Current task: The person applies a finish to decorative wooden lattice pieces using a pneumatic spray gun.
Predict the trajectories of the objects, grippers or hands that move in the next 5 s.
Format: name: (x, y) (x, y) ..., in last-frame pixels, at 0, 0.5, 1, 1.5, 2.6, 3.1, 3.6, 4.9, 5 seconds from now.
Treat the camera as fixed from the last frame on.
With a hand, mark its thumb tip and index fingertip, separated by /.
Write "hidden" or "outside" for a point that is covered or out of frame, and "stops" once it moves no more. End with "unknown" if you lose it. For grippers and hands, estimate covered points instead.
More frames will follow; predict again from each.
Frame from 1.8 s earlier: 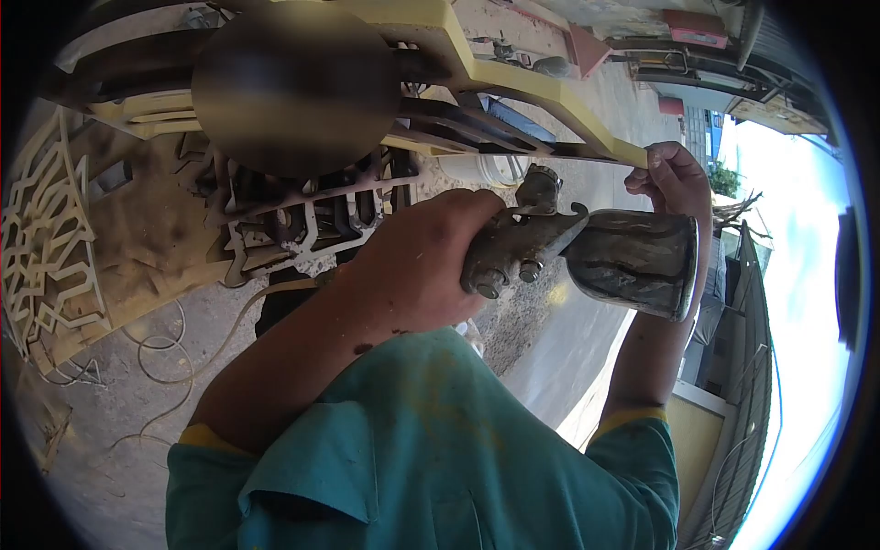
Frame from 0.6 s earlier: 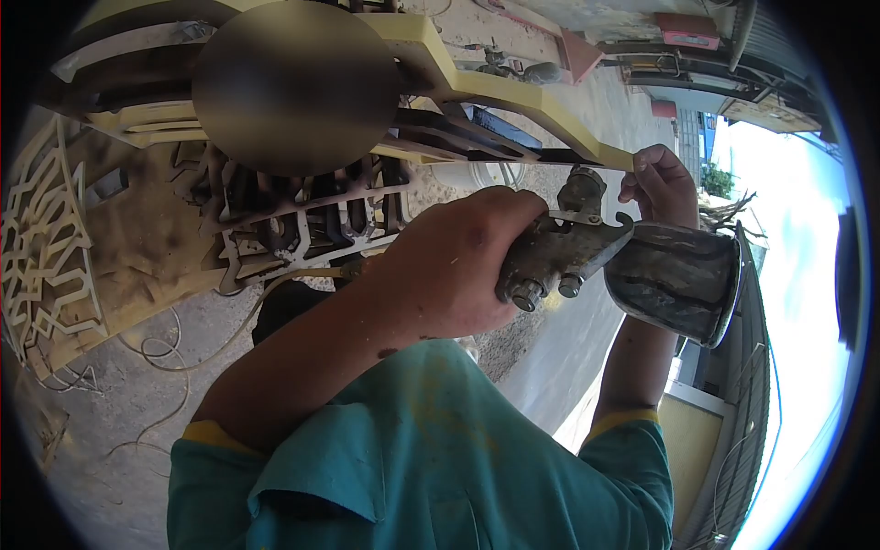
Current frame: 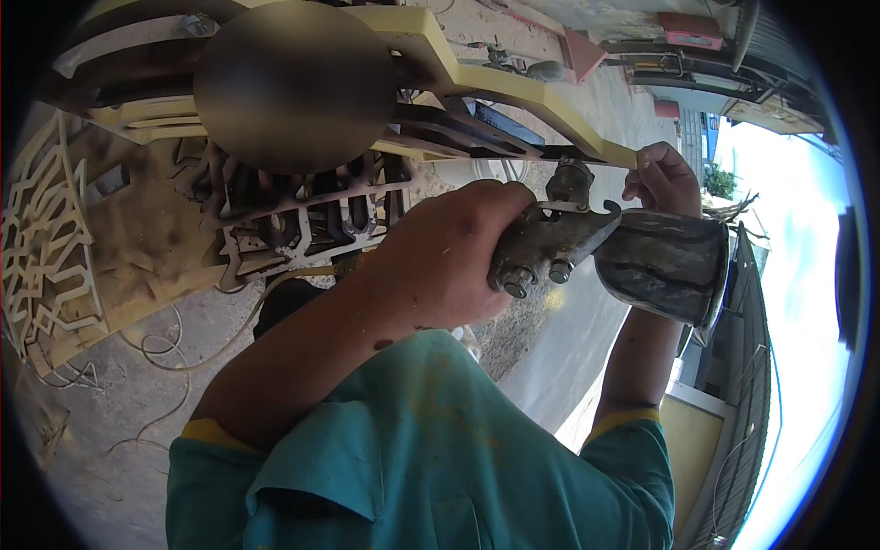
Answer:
metal spray gun with paint cup: (584, 243) (572, 252) (497, 271) (551, 241) (554, 229) (550, 232) (552, 238) (534, 235) (540, 231)
yellow and brown wooden lattice panel: (407, 96) (402, 94) (395, 90) (432, 117) (471, 122) (468, 126) (465, 124) (447, 106) (456, 110)
left hand: (496, 275)/(526, 209) (491, 280)/(517, 222) (435, 310)/(447, 247) (514, 287)/(516, 228) (524, 280)/(525, 221) (523, 284)/(520, 226) (523, 287)/(522, 229) (507, 288)/(492, 235) (515, 284)/(499, 229)
right hand: (639, 153)/(635, 157) (640, 155)/(634, 159) (644, 151)/(635, 149) (632, 158)/(628, 150) (631, 166)/(628, 154) (631, 169)/(626, 157) (634, 168)/(625, 156) (637, 129)/(620, 118) (641, 136)/(621, 123)

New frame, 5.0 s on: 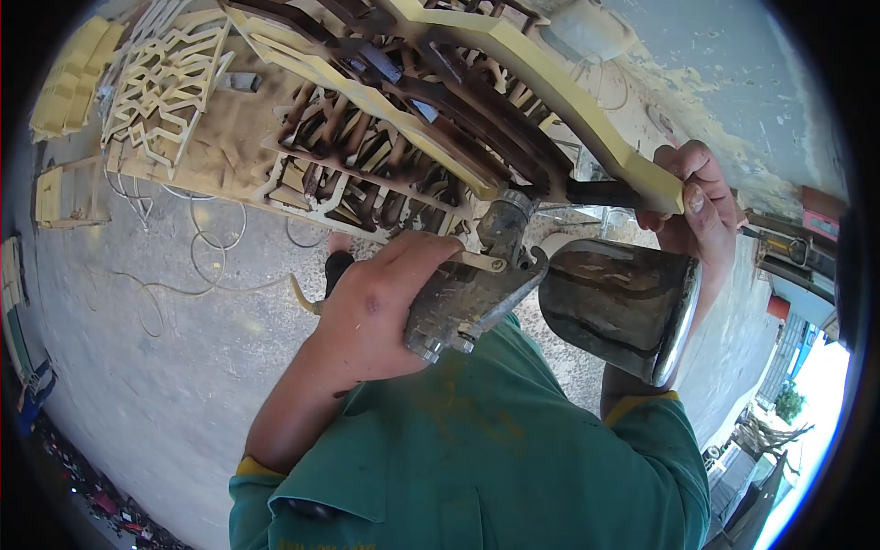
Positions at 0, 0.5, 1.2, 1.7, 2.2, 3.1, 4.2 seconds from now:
metal spray gun with paint cup: (514, 283) (508, 260) (459, 240) (403, 229) (448, 304) (307, 218) (378, 217)
yellow and brown wooden lattice panel: (440, 85) (443, 84) (432, 78) (423, 65) (419, 99) (461, 111) (627, 193)
left hand: (454, 332)/(454, 245) (447, 314)/(446, 225) (402, 302)/(393, 209) (354, 292)/(336, 209) (402, 351)/(399, 285) (350, 311)/(344, 257) (398, 320)/(393, 267)
right hand: (695, 192)/(675, 175) (696, 195)/(673, 179) (700, 191)/(675, 175) (701, 183)/(678, 165) (698, 174)/(676, 155) (686, 208)/(669, 174) (668, 181)/(667, 159)

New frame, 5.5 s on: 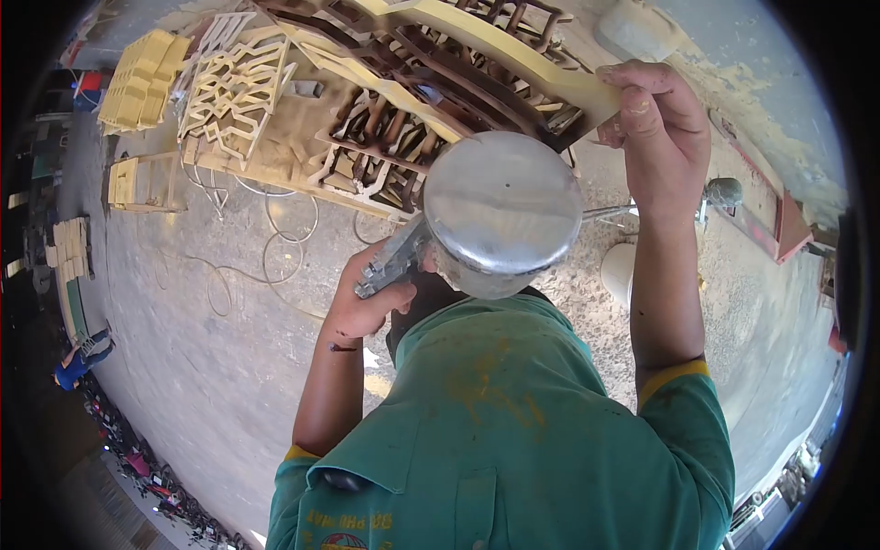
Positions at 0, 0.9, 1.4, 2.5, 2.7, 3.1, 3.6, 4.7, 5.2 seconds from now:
metal spray gun with paint cup: (440, 241) (359, 153) (359, 149) (376, 166) (388, 177) (427, 225) (455, 223) (422, 190) (405, 171)
yellow and brown wooden lattice panel: (440, 66) (468, 116) (472, 126) (523, 108) (520, 93) (448, 73) (413, 78) (406, 68) (399, 64)
left hand: (408, 295)/(419, 253) (356, 216)/(377, 188) (350, 216)/(367, 189) (336, 219)/(352, 180) (335, 226)/(359, 187) (357, 249)/(382, 201) (394, 232)/(423, 185) (368, 192)/(401, 157) (351, 176)/(381, 141)
right hand: (624, 86)/(602, 71) (653, 76)/(621, 67) (652, 81)/(617, 72) (633, 72)/(607, 67) (634, 78)/(609, 71) (647, 89)/(625, 67) (684, 127)/(660, 109) (674, 132)/(662, 140) (661, 110)/(649, 122)

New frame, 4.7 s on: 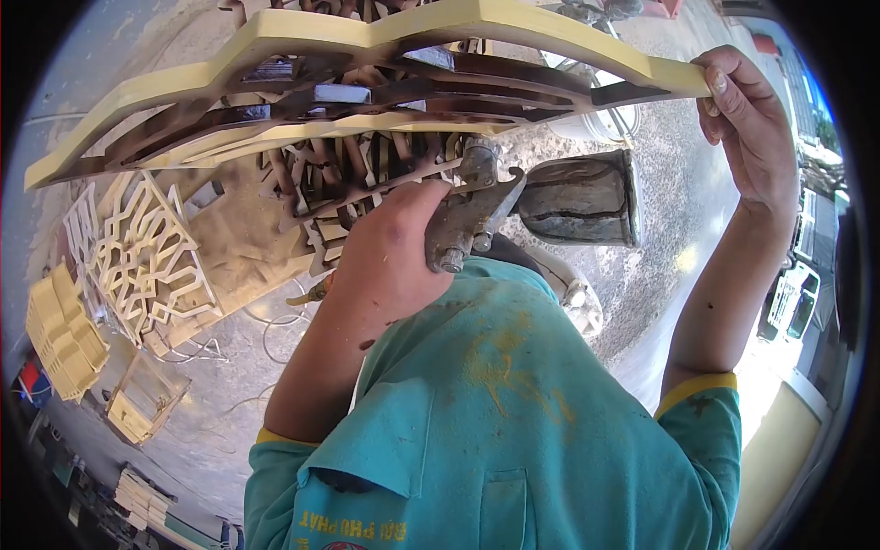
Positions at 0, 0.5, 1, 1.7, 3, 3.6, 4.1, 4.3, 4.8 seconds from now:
metal spray gun with paint cup: (498, 206) (468, 201) (436, 198) (403, 204) (377, 210) (361, 217) (342, 216) (338, 221) (326, 219)
yellow and brown wooden lattice panel: (364, 91) (356, 91) (345, 92) (322, 95) (327, 88) (324, 89) (335, 86) (334, 87) (341, 83)
left hand: (441, 247)/(445, 188) (409, 245)/(412, 188) (386, 255)/(380, 197) (362, 256)/(351, 204) (341, 259)/(325, 211) (327, 269)/(308, 219) (314, 271)/(293, 221) (311, 275)/(286, 222) (302, 276)/(276, 224)

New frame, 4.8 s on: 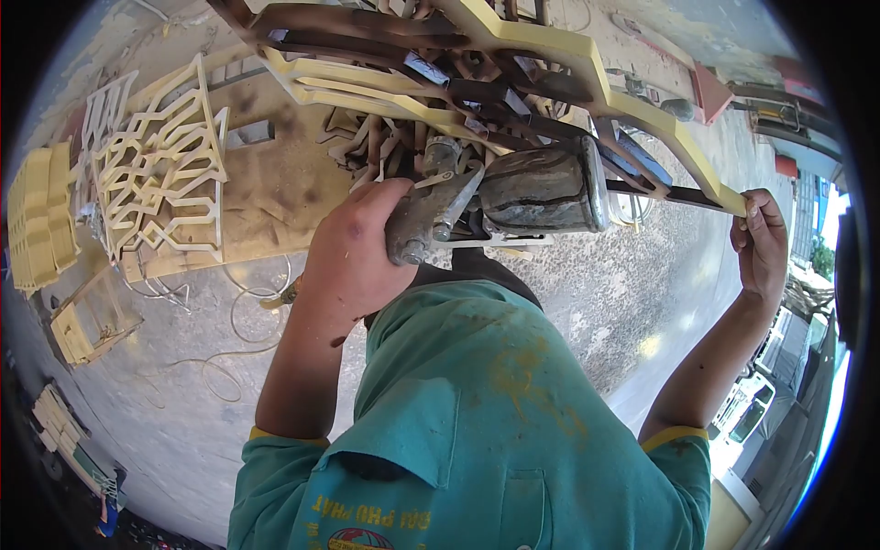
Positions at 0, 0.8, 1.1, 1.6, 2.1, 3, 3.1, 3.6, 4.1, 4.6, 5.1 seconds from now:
metal spray gun with paint cup: (461, 199) (437, 187) (430, 184) (419, 183) (424, 193) (398, 190) (389, 187) (365, 178) (334, 166) (342, 167) (311, 163)
yellow and brown wooden lattice panel: (481, 91) (489, 88) (491, 88) (489, 90) (490, 89) (489, 82) (492, 78) (496, 65) (490, 48) (491, 50) (485, 36)
left hand: (408, 242)/(407, 183) (387, 233)/(384, 182) (383, 231)/(378, 176) (371, 228)/(368, 177) (372, 237)/(368, 186) (348, 235)/(338, 183) (340, 233)/(329, 181) (321, 229)/(309, 178) (297, 224)/(284, 174) (304, 223)/(293, 174) (278, 218)/(262, 173)

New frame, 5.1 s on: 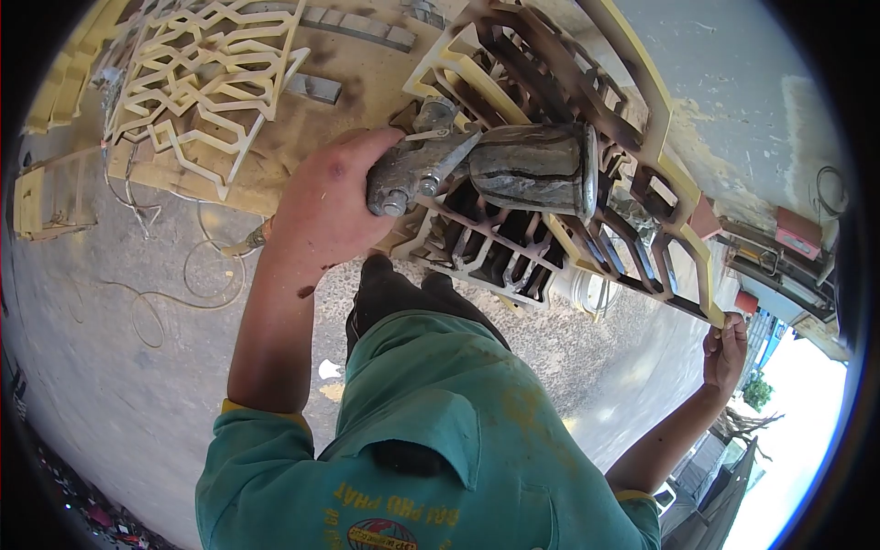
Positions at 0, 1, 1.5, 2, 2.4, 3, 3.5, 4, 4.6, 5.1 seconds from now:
metal spray gun with paint cup: (454, 158) (443, 164) (482, 290) (518, 339) (529, 348) (496, 220) (460, 177) (490, 207) (460, 258) (559, 304)
yellow and brown wooden lattice panel: (580, 121) (577, 121) (575, 161) (577, 181) (606, 220) (565, 172) (570, 169) (570, 171) (569, 174) (594, 209)
left hand: (386, 189)/(395, 137) (373, 194)/(385, 138) (439, 320)/(447, 263) (476, 368)/(494, 318) (489, 377)/(511, 336) (440, 242)/(461, 195) (399, 200)/(417, 152) (429, 216)/(450, 169) (399, 272)/(427, 226) (517, 324)/(537, 285)

